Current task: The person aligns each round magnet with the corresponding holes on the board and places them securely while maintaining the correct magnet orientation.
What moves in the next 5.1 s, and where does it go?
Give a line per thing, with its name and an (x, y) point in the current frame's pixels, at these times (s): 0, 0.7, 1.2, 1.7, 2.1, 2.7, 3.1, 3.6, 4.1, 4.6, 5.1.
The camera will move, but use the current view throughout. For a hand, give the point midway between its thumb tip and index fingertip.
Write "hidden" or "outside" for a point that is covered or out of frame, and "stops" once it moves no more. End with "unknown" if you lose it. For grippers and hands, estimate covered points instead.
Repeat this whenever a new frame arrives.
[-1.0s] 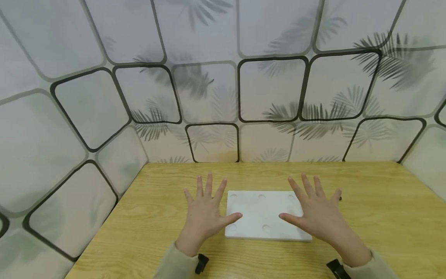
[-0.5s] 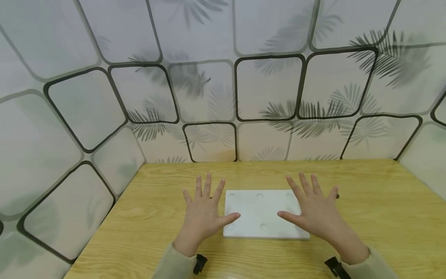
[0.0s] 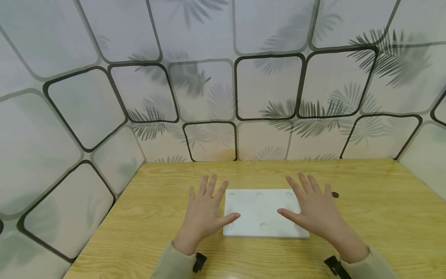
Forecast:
left hand: (234, 196) (235, 197) (239, 210) (238, 219) (238, 220) (238, 226) (238, 234) (241, 236) (241, 237) unknown
right hand: (282, 193) (286, 191) (288, 190) (295, 191) (303, 194) (313, 198) (316, 206) (315, 209) (318, 210) (317, 213) (317, 214)

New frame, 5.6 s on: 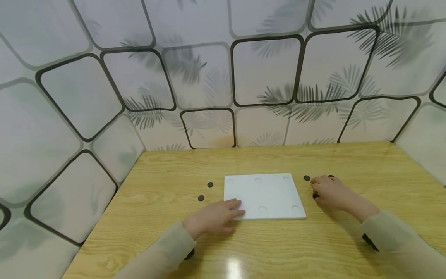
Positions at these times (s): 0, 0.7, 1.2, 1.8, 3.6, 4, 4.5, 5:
round black magnet: (316, 195) (315, 196) (308, 198) (296, 202) (296, 208) stops
right hand: (315, 198) (314, 198) (307, 200) (296, 204) (297, 210) stops

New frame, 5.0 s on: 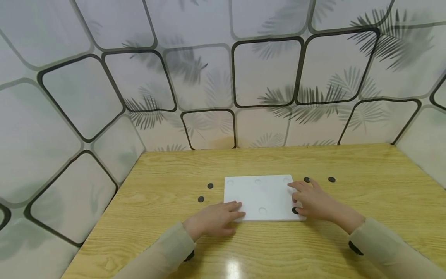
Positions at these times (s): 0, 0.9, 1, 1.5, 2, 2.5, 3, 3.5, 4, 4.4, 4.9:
round black magnet: (307, 179) (307, 179) (307, 179) (307, 179) (307, 179) (307, 179) (306, 179) (308, 180) (298, 178) (288, 177) (286, 179)
right hand: (296, 209) (301, 197) (302, 196) (306, 187) (307, 183) (307, 181) (306, 181) (308, 183) (298, 180) (288, 180) (287, 181)

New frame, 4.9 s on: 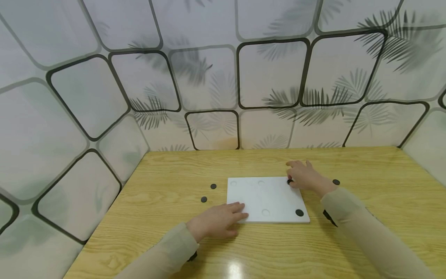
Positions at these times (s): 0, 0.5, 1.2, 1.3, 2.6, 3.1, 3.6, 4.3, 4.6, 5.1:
round black magnet: (337, 182) (337, 182) (337, 182) (337, 182) (337, 182) (335, 180) (335, 181) (327, 184) (316, 187) (289, 197)
right hand: (291, 183) (292, 183) (313, 181) (317, 181) (334, 182) (333, 183) (335, 184) (327, 186) (316, 190) (292, 201)

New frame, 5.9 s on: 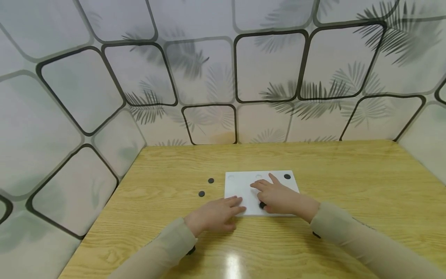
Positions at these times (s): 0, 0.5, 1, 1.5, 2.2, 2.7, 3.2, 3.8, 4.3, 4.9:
right hand: (264, 207) (263, 207) (263, 207) (265, 206) (282, 203) (287, 206) stops

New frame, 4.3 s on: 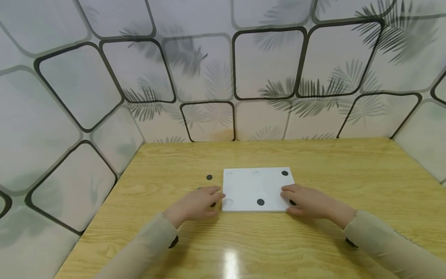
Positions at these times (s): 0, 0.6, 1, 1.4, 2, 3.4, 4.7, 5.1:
round black magnet: (213, 205) (213, 205) (213, 205) (212, 203) (213, 203) (228, 187) (259, 174) (258, 173)
left hand: (222, 204) (214, 203) (213, 202) (212, 203) (213, 203) (227, 189) (258, 176) (259, 171)

